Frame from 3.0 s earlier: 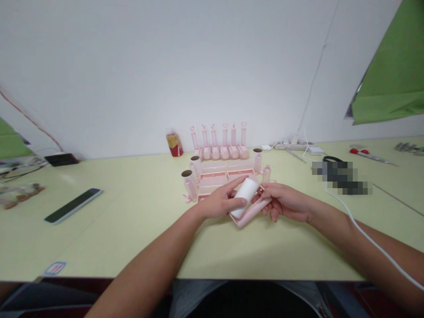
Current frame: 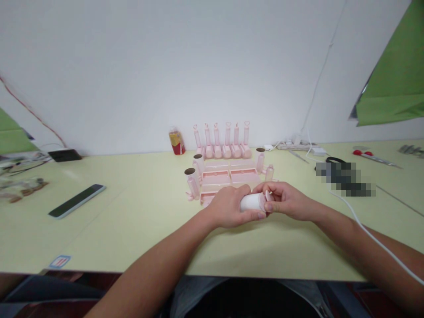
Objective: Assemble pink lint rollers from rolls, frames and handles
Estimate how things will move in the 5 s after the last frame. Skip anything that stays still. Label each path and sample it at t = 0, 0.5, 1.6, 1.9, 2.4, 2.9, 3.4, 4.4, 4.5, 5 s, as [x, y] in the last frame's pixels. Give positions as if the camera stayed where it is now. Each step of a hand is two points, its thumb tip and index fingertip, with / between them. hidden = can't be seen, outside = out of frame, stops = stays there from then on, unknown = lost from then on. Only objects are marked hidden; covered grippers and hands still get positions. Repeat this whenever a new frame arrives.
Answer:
white lint roll: [252, 203] [247, 196] [243, 205] [243, 205] [243, 204] [240, 197] [233, 190] [230, 187] stops
pink roller frame: [264, 208] [251, 209] [250, 214] [250, 214] [250, 213] [249, 203] [243, 193] [239, 190] stops
translucent pink handle: [269, 174] [269, 174] [269, 174] [269, 174] [269, 174] [269, 174] [269, 174] [261, 193] stops
left hand: [267, 217]/[248, 204] [260, 198]/[252, 203] [257, 200]/[262, 204] [258, 202]/[261, 205] [259, 205]/[261, 205] [253, 198]/[250, 187] [244, 186]/[240, 180] [241, 181]/[238, 179] stops
right hand: [265, 209]/[265, 204] [260, 195]/[254, 196] [261, 196]/[249, 187] [260, 197]/[249, 188] [259, 196]/[249, 189] [277, 173]/[270, 172] [272, 173]/[275, 164] [260, 203]/[253, 192] [259, 204]/[252, 192] [261, 197]/[252, 188]

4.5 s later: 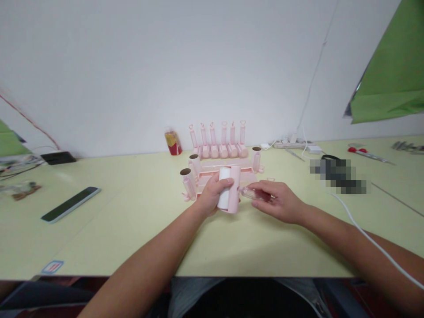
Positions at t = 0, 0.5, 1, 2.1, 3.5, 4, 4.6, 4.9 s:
white lint roll: [225, 187] [225, 187] [228, 190] [238, 167] [213, 158] [206, 155] [204, 160] [202, 161]
pink roller frame: [234, 190] [235, 190] [236, 193] [239, 178] [220, 167] [215, 164] [213, 169] [211, 169]
translucent pink handle: [254, 193] [252, 191] [252, 194] [240, 205] [238, 182] [236, 182] [233, 186] [230, 186]
pink end cap with heart loop: [271, 179] [271, 179] [271, 179] [271, 179] [252, 191] [248, 195] [248, 199] [247, 199]
left hand: [235, 181]/[233, 179] [236, 181]/[232, 178] [239, 184]/[235, 179] [242, 184]/[243, 187] [232, 175]/[231, 171] [227, 170]/[225, 166] [241, 180]/[236, 189] [239, 180]/[236, 189]
right hand: [254, 204]/[247, 191] [256, 197]/[247, 187] [255, 201]/[245, 190] [243, 223]/[240, 213] [254, 192]/[251, 186] [247, 196]/[245, 198] [245, 201]/[250, 213] [244, 200]/[249, 212]

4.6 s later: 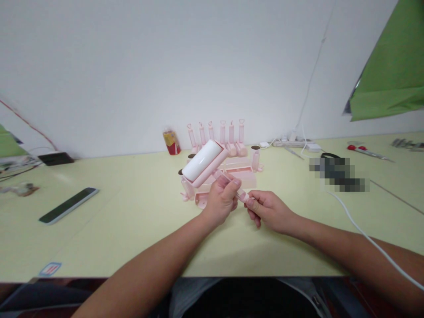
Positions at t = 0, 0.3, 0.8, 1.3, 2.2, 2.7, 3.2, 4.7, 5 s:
white lint roll: [202, 160] [200, 161] [196, 159] [220, 154] [235, 161] [235, 161] [254, 176] [251, 175] [250, 175]
pink roller frame: [211, 169] [209, 169] [206, 167] [222, 166] [235, 173] [235, 173] [249, 186] stops
translucent pink handle: [231, 185] [229, 186] [226, 185] [226, 188] [233, 194] [234, 194] [232, 203] stops
pink end cap with heart loop: [246, 199] [246, 199] [243, 199] [229, 217] [231, 224] [232, 223] hidden [215, 225] [216, 225]
clear roller cover: [248, 183] [248, 183] [248, 183] [248, 183] [245, 187] [246, 186] [261, 161] [250, 173] [247, 172]
left hand: [240, 179]/[235, 188] [238, 180]/[235, 189] [237, 179]/[234, 189] [237, 191]/[233, 189] [245, 199]/[240, 196] [248, 197]/[242, 192] [250, 200]/[250, 194] [247, 193]/[246, 198] [247, 193]/[247, 197]
right hand: [244, 200]/[249, 212] [243, 200]/[248, 212] [242, 200]/[245, 212] [251, 192]/[245, 178] [252, 194]/[247, 181] [251, 195]/[246, 181] [277, 160]/[272, 162] [263, 174]/[255, 166] [261, 176]/[253, 168]

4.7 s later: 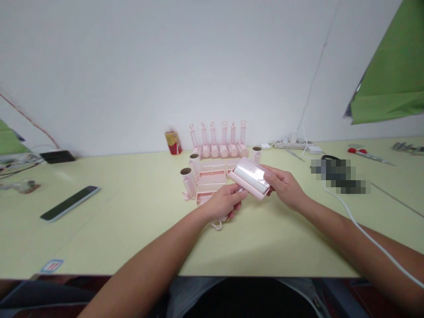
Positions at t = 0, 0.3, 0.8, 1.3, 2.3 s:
translucent pink handle: [232, 204] [232, 204] [231, 207] [245, 201] hidden
pink end cap with heart loop: [217, 224] [218, 225] [217, 225] [237, 211] hidden
left hand: [248, 193]/[247, 198] [249, 193]/[248, 197] [248, 195]/[246, 199] [249, 187]/[250, 207] unknown
right hand: [265, 175]/[257, 167] [263, 176]/[255, 169] [259, 183]/[250, 174] [257, 199]/[246, 183] [254, 193]/[250, 175]

